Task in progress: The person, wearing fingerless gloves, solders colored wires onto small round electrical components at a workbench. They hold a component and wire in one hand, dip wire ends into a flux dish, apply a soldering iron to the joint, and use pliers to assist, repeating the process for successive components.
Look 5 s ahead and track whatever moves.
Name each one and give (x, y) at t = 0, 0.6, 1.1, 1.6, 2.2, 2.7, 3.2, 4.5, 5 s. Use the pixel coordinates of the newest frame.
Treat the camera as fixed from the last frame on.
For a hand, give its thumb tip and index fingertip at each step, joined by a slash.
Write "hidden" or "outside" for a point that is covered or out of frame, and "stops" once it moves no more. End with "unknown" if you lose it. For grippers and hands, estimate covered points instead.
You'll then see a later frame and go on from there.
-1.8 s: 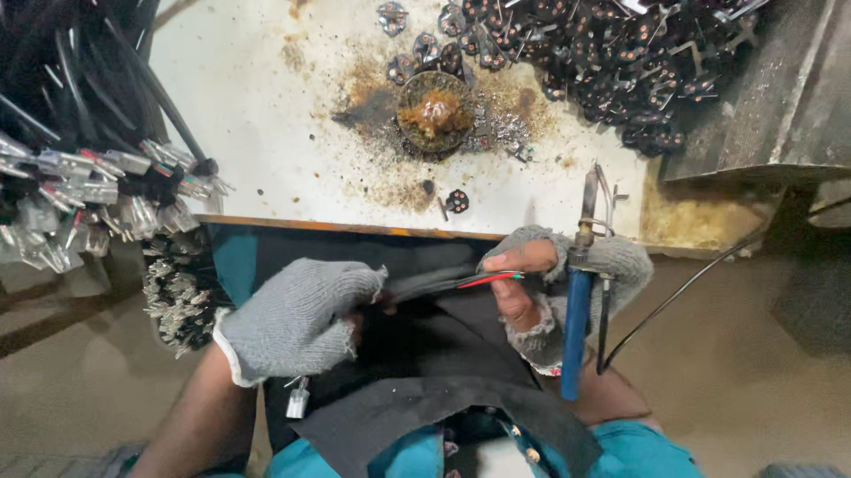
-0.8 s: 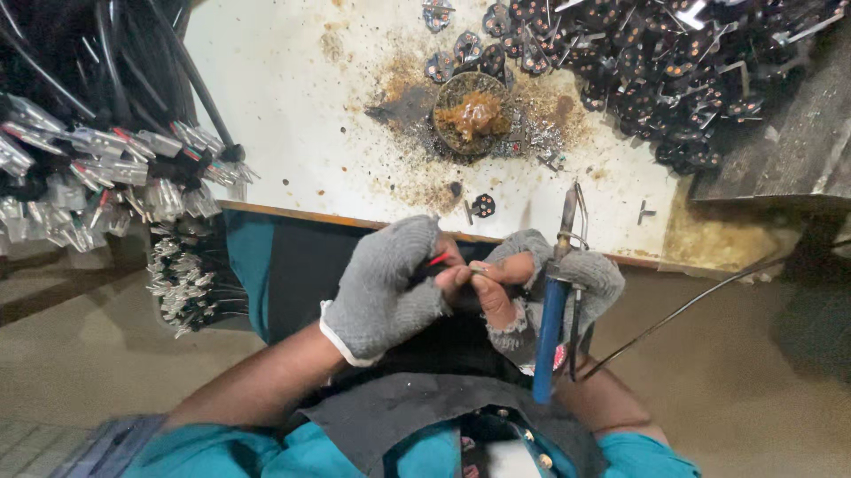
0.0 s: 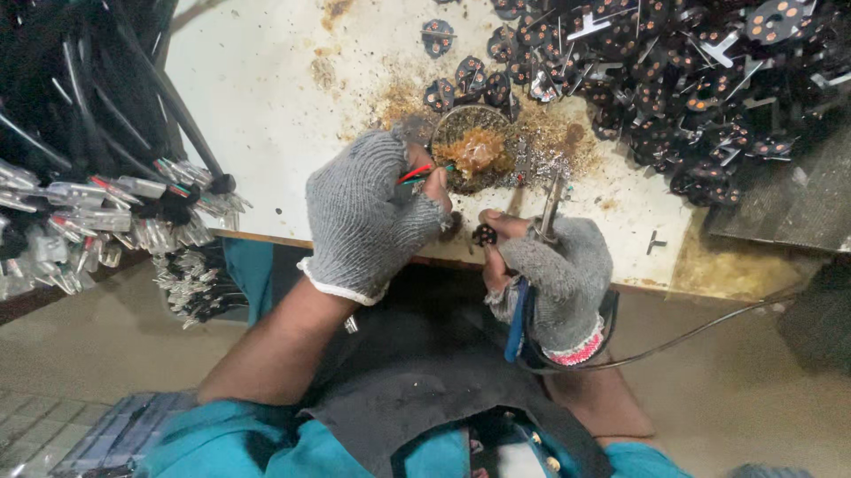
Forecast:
blue-handled soldering iron: (527, 276) (519, 282) (519, 273) (538, 276) (531, 331) (520, 331) (532, 329) (556, 261) (549, 265)
black cable with red and green wires: (412, 175) (440, 248) (428, 243) (439, 233) (448, 237) (453, 242) (454, 239) (454, 233) (455, 241)
small round black component: (484, 235) (465, 230) (461, 226) (464, 226) (461, 227) (461, 226) (464, 228) (464, 222) (464, 230)
left hand: (445, 177)/(419, 172) (452, 260)/(439, 241) (444, 252)/(434, 244) (454, 239)/(434, 228) (446, 252)/(441, 231) (451, 258)/(438, 235) (451, 248)/(437, 233) (457, 242)/(441, 230) (440, 263)/(442, 239)
right hand: (494, 243)/(498, 246) (470, 254)/(489, 245) (467, 240)/(486, 226) (475, 261)/(489, 232) (489, 304)/(492, 283) (487, 294)/(501, 317) (499, 306)/(503, 283) (489, 250)/(516, 225) (481, 255)/(509, 239)

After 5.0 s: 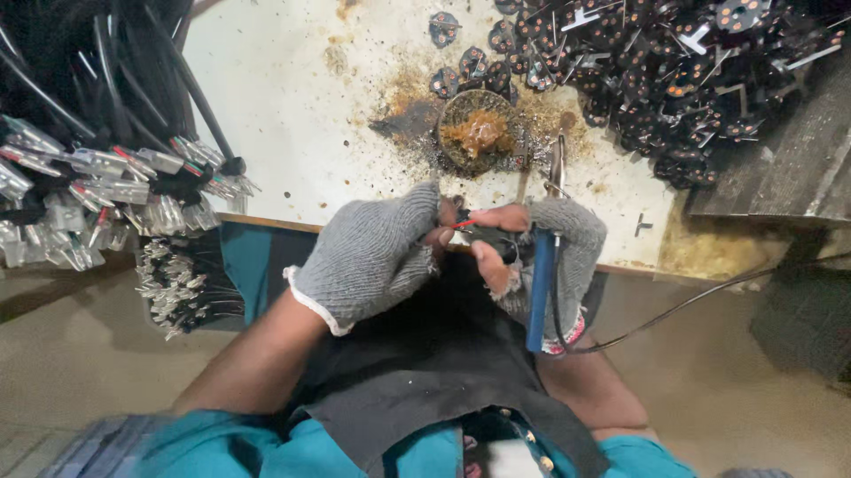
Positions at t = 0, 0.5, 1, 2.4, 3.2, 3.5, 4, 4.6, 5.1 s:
blue-handled soldering iron: (545, 246) (551, 248) (545, 246) (586, 241) (535, 214) (522, 231) (562, 207) (563, 213) (551, 250)
black cable with red and green wires: (456, 226) (458, 241) (444, 244) (413, 152) (397, 130) (404, 124) (417, 113) (414, 158) (446, 253)
small round black component: (464, 215) (470, 222) (465, 209) (428, 106) (414, 86) (417, 79) (422, 65) (429, 94) (484, 226)
left hand: (442, 247)/(443, 223) (446, 247)/(445, 234) (452, 256)/(445, 241) (446, 161)/(425, 153) (428, 140)/(410, 140) (464, 134)/(448, 131) (449, 122)/(430, 119) (443, 171)/(421, 167) (466, 285)/(451, 268)
right hand: (481, 238)/(507, 223) (482, 249)/(551, 220) (475, 250)/(540, 217) (515, 211)/(530, 214) (496, 187)/(541, 164) (507, 176)/(543, 158) (511, 171)/(554, 160) (504, 186)/(519, 177) (496, 229)/(499, 207)

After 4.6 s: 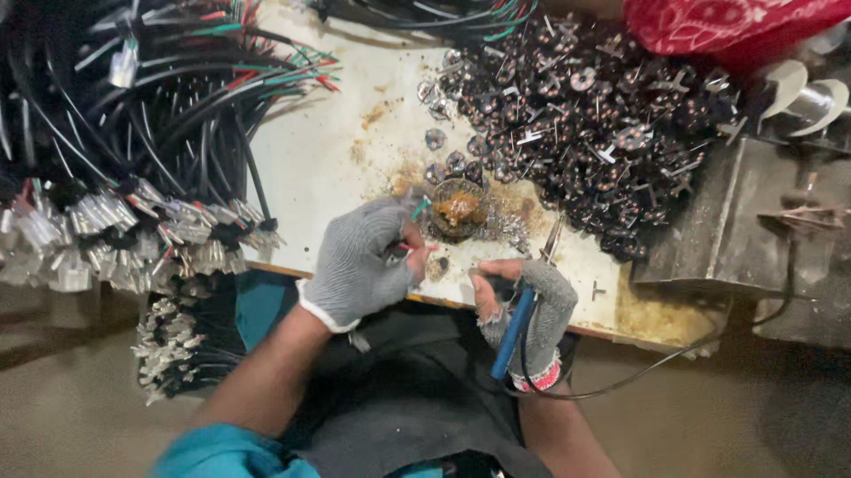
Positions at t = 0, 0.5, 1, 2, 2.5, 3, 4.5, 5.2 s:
blue-handled soldering iron: (527, 297) (518, 330) (492, 307) (502, 336) (488, 361) (490, 365) (553, 303) (611, 281)
black cable with red and green wires: (403, 246) (426, 328) (438, 281) (441, 281) (438, 278) hidden hidden hidden
small round black component: (418, 199) (460, 305) (443, 272) stops
left hand: (426, 258)/(408, 253) (442, 357)/(429, 341) (432, 300)/(425, 286) (434, 281)/(429, 274) (432, 288)/(429, 274) (437, 288)/(432, 271) (435, 282)/(428, 277) (438, 283)/(428, 278)
right hand: (477, 273)/(490, 266) (471, 309)/(474, 291) (451, 282)/(457, 260) (461, 336)/(476, 292) (466, 343)/(465, 321) (470, 344)/(465, 324) (523, 300)/(548, 277) (572, 241)/(631, 243)

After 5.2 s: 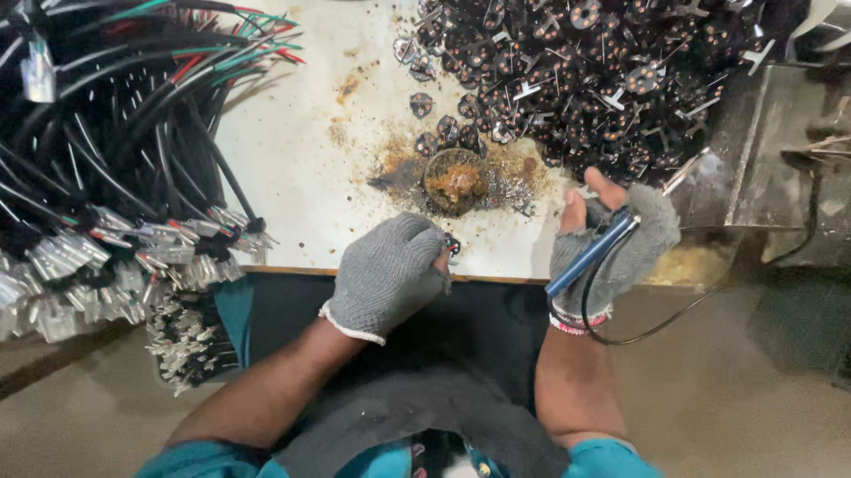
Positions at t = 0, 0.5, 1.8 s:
blue-handled soldering iron: (622, 228) (605, 247) (545, 263)
small round black component: (452, 246) (449, 244) (439, 282)
left hand: (445, 253)/(434, 250) (443, 254)/(433, 245) (363, 327)/(364, 308)
right hand: (579, 191)/(642, 187) (545, 220)/(597, 223) (505, 238)/(516, 234)

